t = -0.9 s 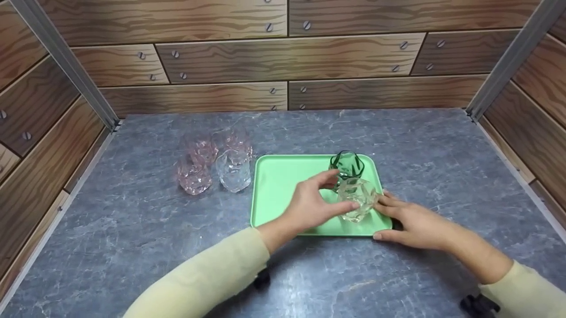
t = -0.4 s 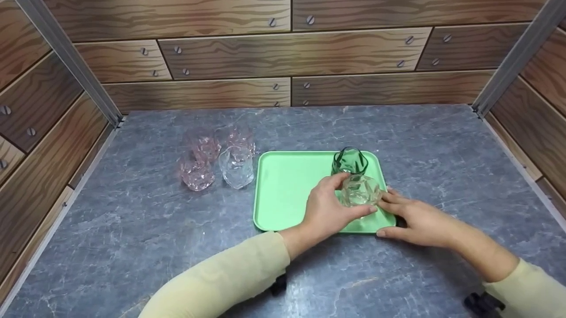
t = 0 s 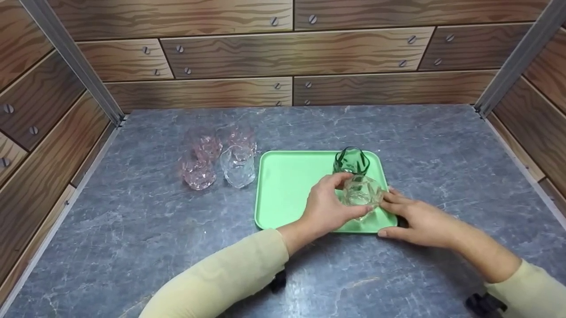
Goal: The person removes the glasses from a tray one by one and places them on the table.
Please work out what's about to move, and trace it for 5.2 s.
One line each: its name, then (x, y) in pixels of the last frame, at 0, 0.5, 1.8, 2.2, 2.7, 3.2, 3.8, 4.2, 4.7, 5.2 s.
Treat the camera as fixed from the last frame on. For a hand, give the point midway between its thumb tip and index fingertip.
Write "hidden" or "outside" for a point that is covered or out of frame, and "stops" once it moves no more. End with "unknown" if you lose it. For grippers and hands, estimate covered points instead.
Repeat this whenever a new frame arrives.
pale pink faceted glass: (363, 196) (355, 205) (261, 184) (232, 187) (230, 193) (228, 196) stops
left hand: (368, 194) (362, 201) (272, 179) (244, 181) (239, 188) (237, 191) (237, 193) (237, 194) (237, 194) (249, 177)

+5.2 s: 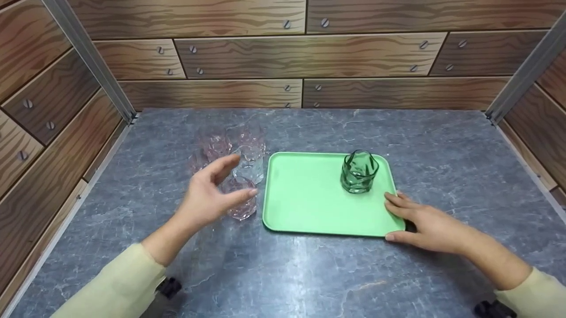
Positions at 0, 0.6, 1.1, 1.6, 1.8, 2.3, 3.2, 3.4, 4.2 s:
dark green faceted glass: (359, 171) (359, 171) (359, 171) (360, 172) (360, 171) (358, 172) (282, 150) (252, 156) hidden
left hand: (259, 177) (342, 155) (365, 160) (370, 166) (370, 166) (367, 164) (296, 147) (267, 151) unknown

